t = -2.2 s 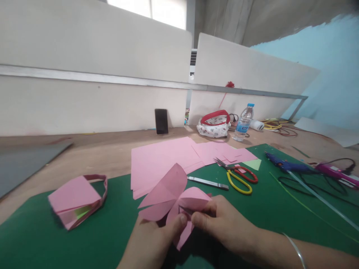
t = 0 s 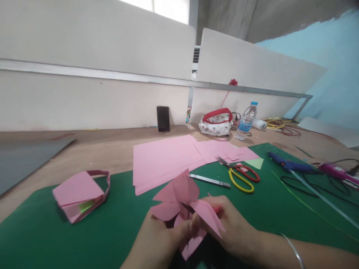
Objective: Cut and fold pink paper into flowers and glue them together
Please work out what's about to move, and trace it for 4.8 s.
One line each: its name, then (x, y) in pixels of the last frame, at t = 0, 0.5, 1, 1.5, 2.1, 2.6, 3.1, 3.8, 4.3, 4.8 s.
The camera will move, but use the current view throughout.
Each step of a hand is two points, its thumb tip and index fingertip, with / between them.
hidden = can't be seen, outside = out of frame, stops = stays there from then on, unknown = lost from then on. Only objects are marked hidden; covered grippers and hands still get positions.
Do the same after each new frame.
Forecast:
pink paper flower: (186, 206) (180, 199) (175, 195) (171, 191) (170, 191) (170, 191) (172, 192) (171, 194) (174, 196) (165, 192)
small dark metal snips: (191, 211) (192, 210) (197, 211) (195, 206) (193, 205) (194, 205) (195, 206) (206, 208) (211, 201) (195, 206)
left hand: (205, 216)/(191, 229) (190, 209)/(190, 200) unknown
right hand: (188, 231)/(195, 244) (190, 217)/(192, 227) (196, 211)/(198, 226) (191, 211)/(206, 226) (190, 212)/(204, 226) (191, 213)/(204, 224) (191, 213)/(205, 226) (190, 232)/(191, 220) (190, 209)/(200, 214) (192, 205)/(205, 227)

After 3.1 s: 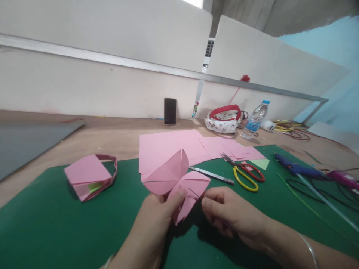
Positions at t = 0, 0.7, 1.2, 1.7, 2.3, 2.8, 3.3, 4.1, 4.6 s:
small dark metal snips: (200, 197) (212, 200) (217, 194) (201, 198) (198, 200) stops
left hand: (190, 186)/(189, 184) (191, 191)/(194, 185) (194, 194)/(190, 212) (184, 184)/(185, 193) (187, 190)/(180, 209) (188, 190)/(182, 207) (190, 190)/(186, 200) (188, 192)/(186, 204) (188, 192)/(188, 201)
right hand: (197, 203)/(209, 217) (196, 221)/(196, 210) (197, 199)/(205, 205) (198, 196)/(209, 218) (194, 201)/(213, 221) (195, 202)/(213, 222) (194, 206)/(213, 223) (197, 212)/(204, 222) (198, 212)/(208, 223)

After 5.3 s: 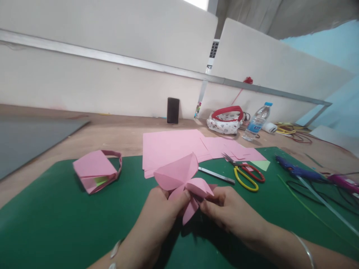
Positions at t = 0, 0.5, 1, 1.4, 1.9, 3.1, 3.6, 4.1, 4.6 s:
pink paper flower: (184, 182) (184, 183) (185, 183) (186, 184) (187, 185) (191, 189) (184, 184) (197, 192) (213, 202)
small dark metal snips: (199, 200) (199, 200) (199, 197) (198, 196) (199, 197) (198, 196) (205, 199) (230, 163) (230, 168)
left hand: (193, 190)/(196, 193) (195, 190)/(195, 197) (192, 186)/(192, 192) (192, 185)/(193, 195) (192, 187)/(193, 197) (197, 191)/(197, 203) (192, 186)/(195, 193) unknown
right hand: (198, 209)/(202, 218) (195, 206)/(208, 220) (195, 202)/(209, 215) (194, 204)/(201, 214) (196, 207)/(201, 213) (195, 201)/(201, 215) (202, 218)/(198, 214) (221, 174)/(216, 175) (222, 187)/(228, 185)

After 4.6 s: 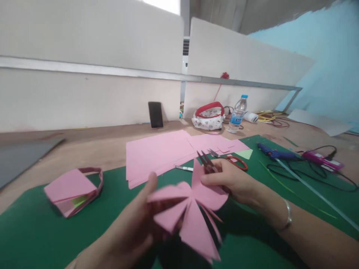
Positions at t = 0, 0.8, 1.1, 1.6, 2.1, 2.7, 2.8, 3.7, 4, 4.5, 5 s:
pink paper flower: (192, 200) (169, 190) (167, 187) (169, 185) (149, 177) (151, 178) (153, 178) (158, 183) stops
small dark metal snips: (207, 164) (204, 181) (204, 179) (205, 179) (189, 195) (186, 196) (185, 196) (179, 197) stops
left hand: (172, 183)/(180, 207) (180, 189)/(183, 186) (179, 189)/(180, 186) (182, 193)/(182, 184) (165, 182)/(163, 186) (166, 184)/(164, 192) (169, 186)/(167, 194) (174, 188)/(170, 199) (175, 191)/(171, 203) (175, 191)/(169, 206) (175, 192)/(171, 204)
right hand: (200, 184)/(207, 181) (185, 191)/(190, 193) (187, 188)/(192, 190) (186, 188)/(196, 194) (184, 203)/(178, 205) (184, 203)/(179, 211) (182, 201)/(181, 215) (177, 203)/(189, 215) stops

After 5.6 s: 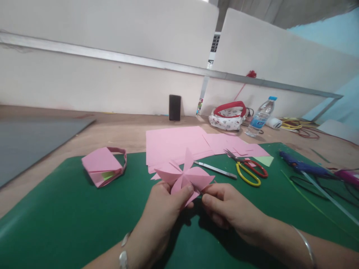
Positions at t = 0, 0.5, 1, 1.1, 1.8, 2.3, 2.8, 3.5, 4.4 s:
pink paper flower: (183, 174) (184, 175) (187, 177) (187, 177) (187, 178) (190, 180) (192, 182) (194, 180) (181, 164)
left hand: (196, 188)/(193, 195) (196, 189)/(194, 196) (200, 188)/(195, 198) (199, 189)/(195, 199) (200, 190)/(197, 195) (204, 194)/(203, 194) (207, 197)/(206, 200) (207, 192)/(206, 188) (190, 180)/(188, 174)
right hand: (197, 197)/(205, 209) (199, 199)/(204, 211) (198, 199)/(199, 211) (198, 198)/(200, 213) (198, 198)/(200, 215) (198, 196)/(195, 208) (199, 194)/(200, 213) (201, 190)/(214, 208) (202, 193)/(207, 208)

